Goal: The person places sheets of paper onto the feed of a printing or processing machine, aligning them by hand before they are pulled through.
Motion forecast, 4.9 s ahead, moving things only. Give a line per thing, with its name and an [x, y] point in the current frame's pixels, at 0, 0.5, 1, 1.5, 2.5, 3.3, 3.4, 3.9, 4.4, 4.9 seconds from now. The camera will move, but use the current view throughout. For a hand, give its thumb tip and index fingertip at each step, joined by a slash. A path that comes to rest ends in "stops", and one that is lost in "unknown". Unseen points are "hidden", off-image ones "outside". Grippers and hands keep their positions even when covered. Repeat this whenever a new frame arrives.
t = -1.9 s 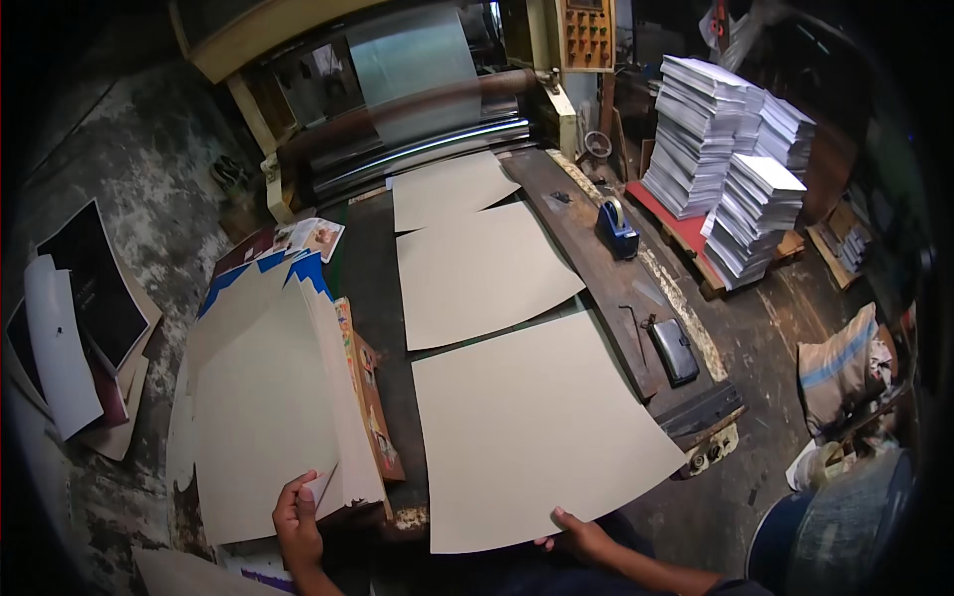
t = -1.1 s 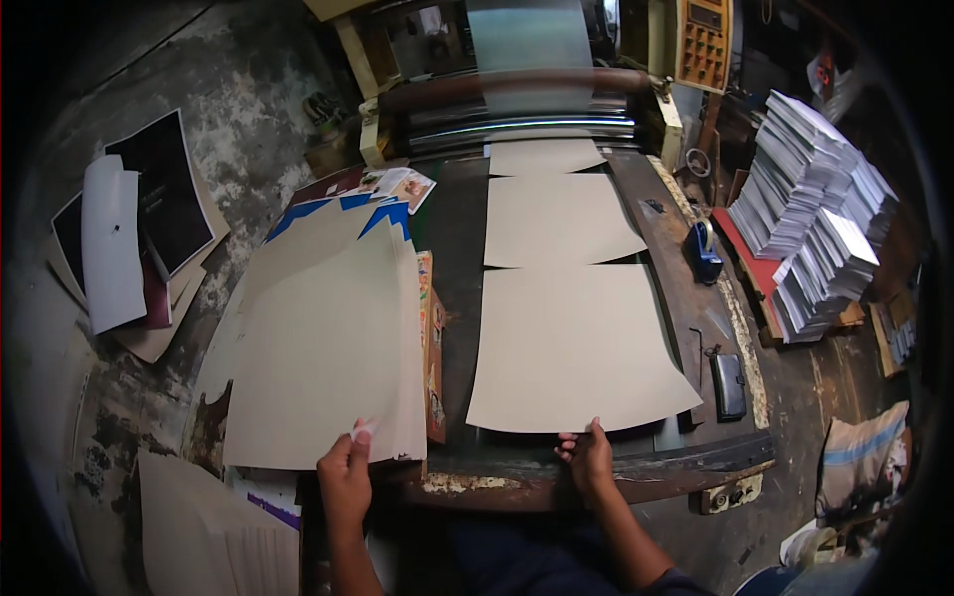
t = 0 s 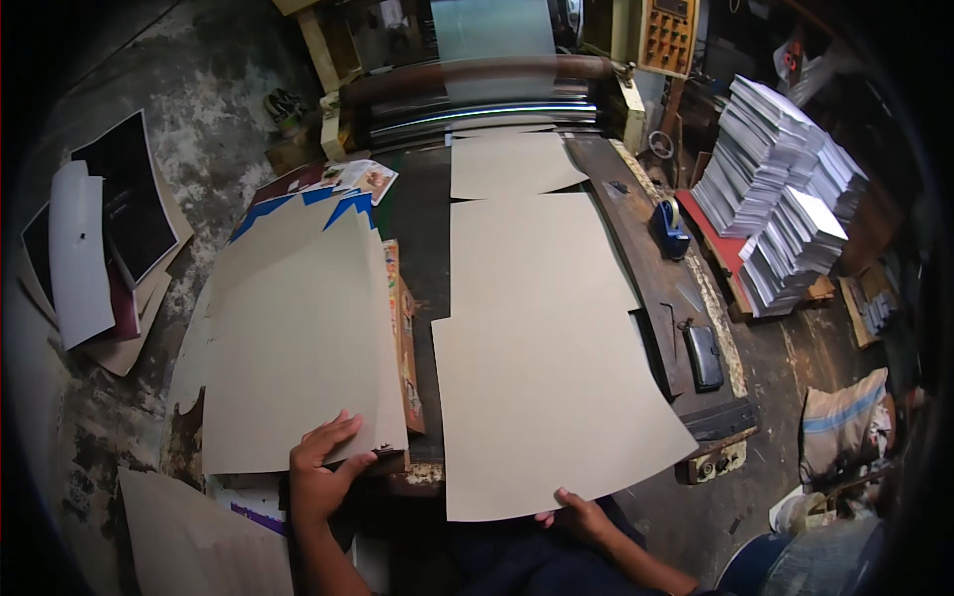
beige paper sheet: [552, 410] [565, 382] [543, 339] [537, 305] [511, 189] stops
beige paper sheet: [294, 350] [298, 345] [260, 350] [484, 363] [558, 407] [546, 246] stops
beige paper sheet: hidden hidden hidden [273, 357] [297, 353] [402, 341] [418, 347] [536, 377] [640, 465] [632, 433]
beige paper sheet: hidden hidden hidden hidden hidden [246, 393] [246, 393] [314, 344] [505, 393] [583, 499]
left hand: [384, 465]/[359, 425] [338, 423]/[333, 403] [274, 430]/[297, 414] [457, 529]/[448, 513] [339, 430]/[339, 445] [395, 497]/[399, 505] [412, 509]/[411, 516] [382, 466]/[373, 443] [420, 535]/[434, 537] outside/[463, 590]
right hand: [559, 488]/[544, 496] [566, 468]/[539, 482] [567, 425]/[549, 421] [580, 431]/[563, 424] [581, 489]/[560, 497] [594, 430]/[567, 422] [598, 433]/[565, 416] [584, 469]/[570, 480] [576, 508]/[561, 513] unknown

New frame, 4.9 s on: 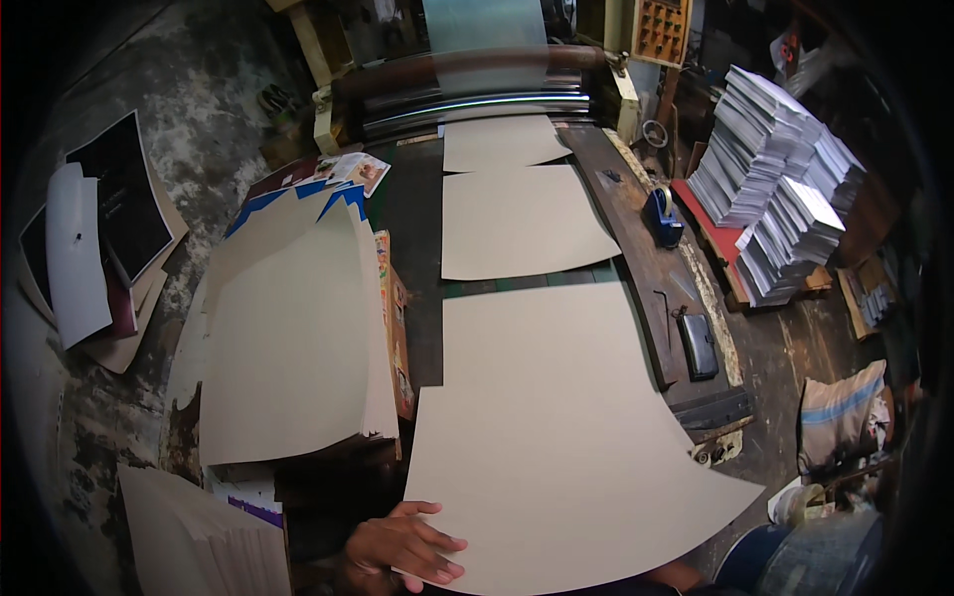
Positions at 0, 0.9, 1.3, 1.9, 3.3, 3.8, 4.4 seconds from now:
beige paper sheet: [600, 354] [499, 138] stops
beige paper sheet: [559, 484] [561, 397] [552, 392] [547, 405] [528, 273] [562, 217] [562, 217]
beige paper sheet: [286, 340] [286, 340] [286, 340] [286, 340] [301, 296] [456, 294] [550, 362]
left hand: [419, 585]/[448, 578] [437, 451]/[452, 462] [463, 468]/[465, 473] [362, 413]/[345, 367] [303, 429]/[308, 428] [455, 529]/[447, 483] [376, 439]/[357, 407]

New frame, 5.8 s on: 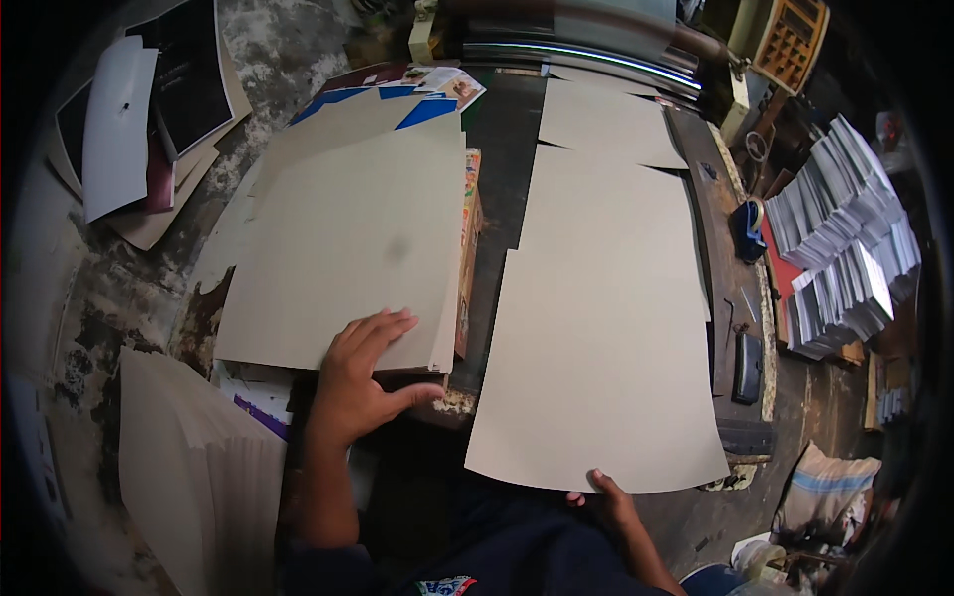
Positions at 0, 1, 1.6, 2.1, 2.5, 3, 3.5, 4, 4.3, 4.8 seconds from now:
beige paper sheet: [596, 372] [627, 326] [632, 266] [682, 154] stops
beige paper sheet: [346, 246] [365, 241] [363, 241] [521, 240] [583, 348] [609, 351] [619, 294] [677, 265] stops
beige paper sheet: hidden hidden hidden [371, 256] [371, 256] [371, 256] [371, 243] [377, 245] [346, 229] [611, 298]
left hand: [437, 389]/[414, 321] [410, 366]/[380, 337] [345, 327]/[360, 340] [450, 430]/[456, 420] outside [445, 363]/[428, 276] [396, 335]/[416, 317] [411, 336]/[401, 331] [320, 334]/[341, 319] [498, 486]/[493, 425]
right hand: [596, 470]/[583, 470] [617, 412]/[592, 419] [625, 331]/[598, 334] [642, 354]/[588, 338] [592, 436]/[571, 444] [590, 433]/[568, 440] [608, 373]/[586, 373] outside/[520, 539] [448, 539]/[393, 434] [605, 388]/[584, 400]

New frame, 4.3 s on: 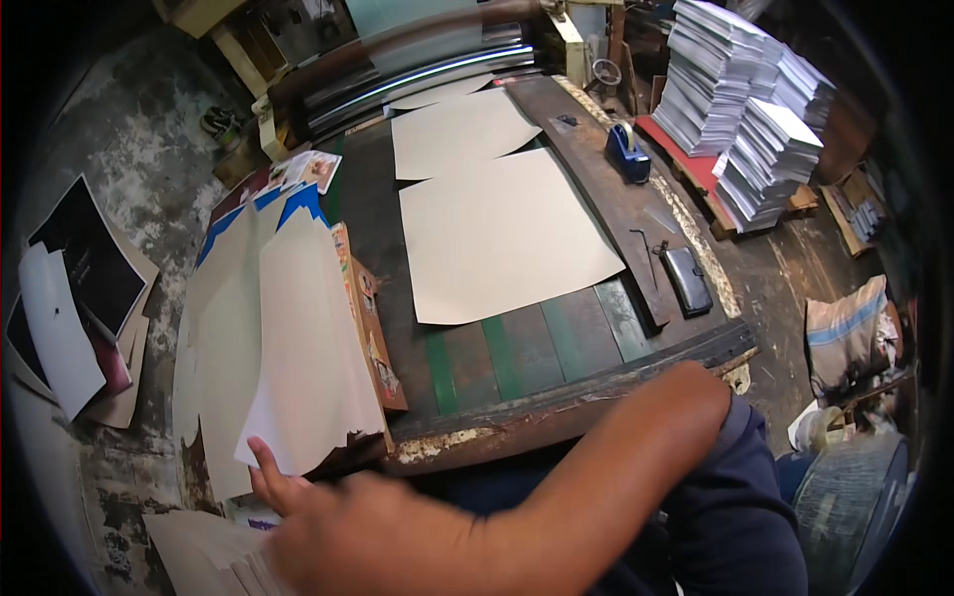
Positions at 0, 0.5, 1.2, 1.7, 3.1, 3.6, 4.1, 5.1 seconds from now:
beige paper sheet: [231, 358] [390, 330] [513, 307] [501, 255] [412, 158] stops
beige paper sheet: hidden [231, 380] [252, 352] [248, 345] [531, 334] [517, 291] [472, 192] [472, 192]
beige paper sheet: hidden hidden hidden hidden [231, 360] [212, 361] [453, 328] [488, 361]
left hand: [256, 442]/[272, 423] [437, 513]/[413, 462] [313, 434]/[324, 419] [257, 434]/[280, 419] [324, 435]/[331, 425] [261, 441]/[290, 443] [426, 528]/[406, 519] [482, 526]/[488, 530]
right hand: [385, 570]/[297, 498] [521, 383]/[512, 401] [547, 382]/[530, 397] [533, 319]/[515, 332] [547, 416]/[529, 430] [549, 376]/[532, 382] [558, 398]/[550, 413] [560, 440]/[546, 450]

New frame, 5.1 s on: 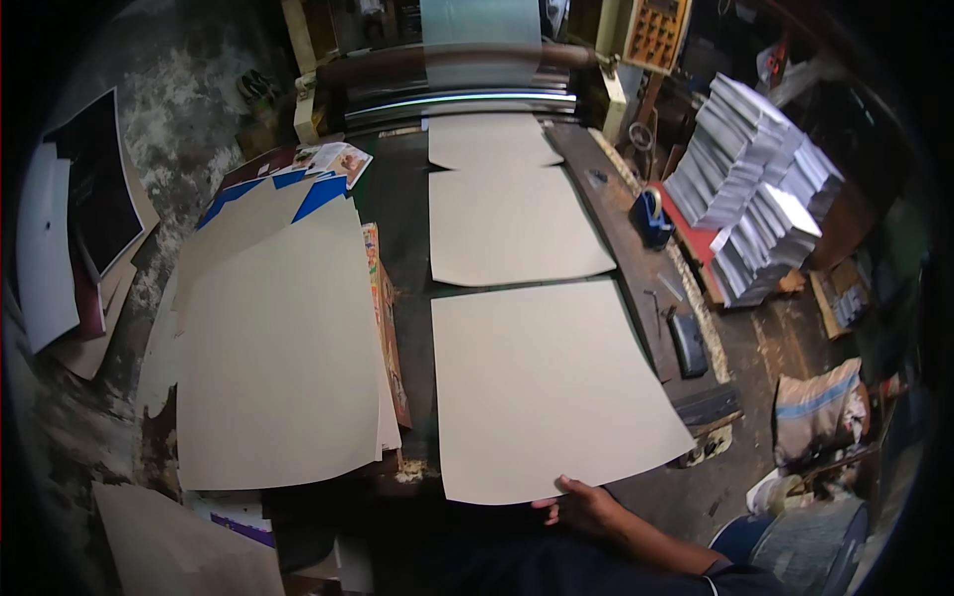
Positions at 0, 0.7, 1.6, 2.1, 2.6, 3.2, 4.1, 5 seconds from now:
beige paper sheet: [544, 390] [549, 312] [597, 232] [597, 232] [597, 232] [597, 232] [597, 232] hidden
beige paper sheet: [279, 350] [271, 344] [483, 347] [557, 396] [554, 343] [528, 181] stops
beige paper sheet: hidden hidden [248, 365] [248, 365] [279, 344] [497, 360] [563, 405] [454, 160]
beige paper sheet: hidden hidden hidden hidden hidden [246, 374] [291, 351] [457, 376]
left hand: [454, 554]/[458, 558] [367, 477]/[335, 431] [432, 502]/[430, 484] [363, 463]/[347, 423] [308, 423]/[324, 426] [446, 518]/[447, 513] [330, 438]/[333, 425] [471, 534]/[462, 527]
right hand: [562, 475]/[543, 484] [544, 382]/[521, 390] [557, 412]/[535, 412] [553, 477]/[534, 485] [557, 420]/[535, 431] [588, 419]/[557, 411] [578, 490]/[557, 494] [612, 429]/[570, 418]

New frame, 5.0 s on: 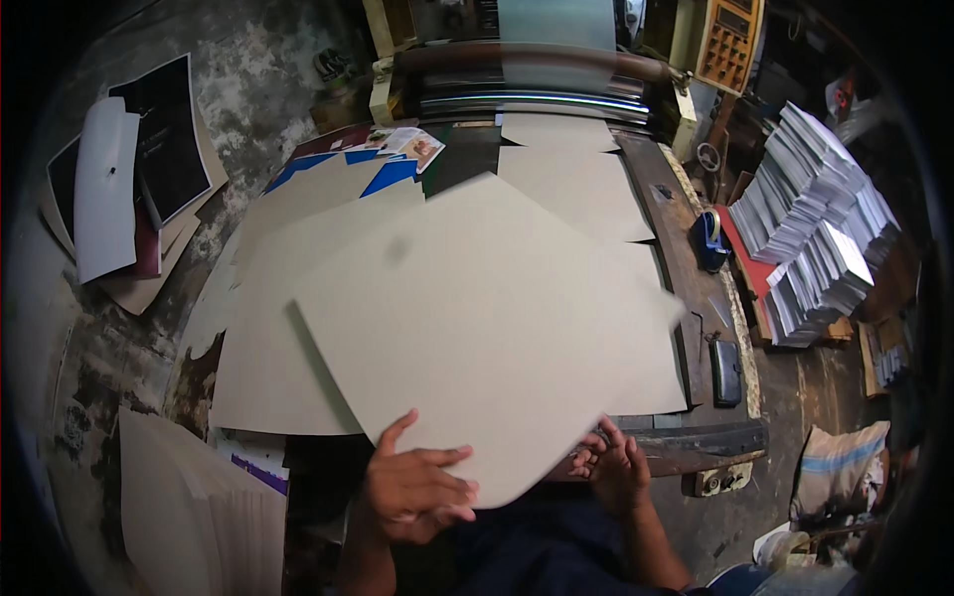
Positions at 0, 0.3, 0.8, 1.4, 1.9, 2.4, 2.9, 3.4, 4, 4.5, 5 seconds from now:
beige paper sheet: [477, 335] [564, 391] [590, 426] [584, 385] [509, 254] stops
beige paper sheet: [268, 343] [268, 343] [268, 343] [339, 309] [303, 295] [301, 298] [301, 301] [318, 279] [582, 362] [582, 311] [582, 280]
beige paper sheet: hidden hidden hidden hidden hidden hidden hidden hidden [327, 309] [332, 304] [353, 295]
left hand: [472, 508]/[466, 501] [458, 493]/[438, 440] [410, 421]/[387, 393] [400, 415]/[384, 394] [351, 407]/[354, 394] [378, 400]/[379, 402] [395, 424]/[388, 402] [321, 408]/[341, 418] [394, 432]/[379, 401] [371, 396]/[369, 407] [373, 418]/[387, 410]
right hand: [632, 440]/[595, 423] [606, 475]/[589, 477] [586, 522]/[565, 521] [590, 491]/[568, 495] [580, 447]/[560, 441] [364, 185]/[363, 194] [454, 259]/[459, 236] [576, 333]/[560, 333] [565, 439]/[549, 450] [579, 374]/[557, 384] [574, 355]/[556, 355]

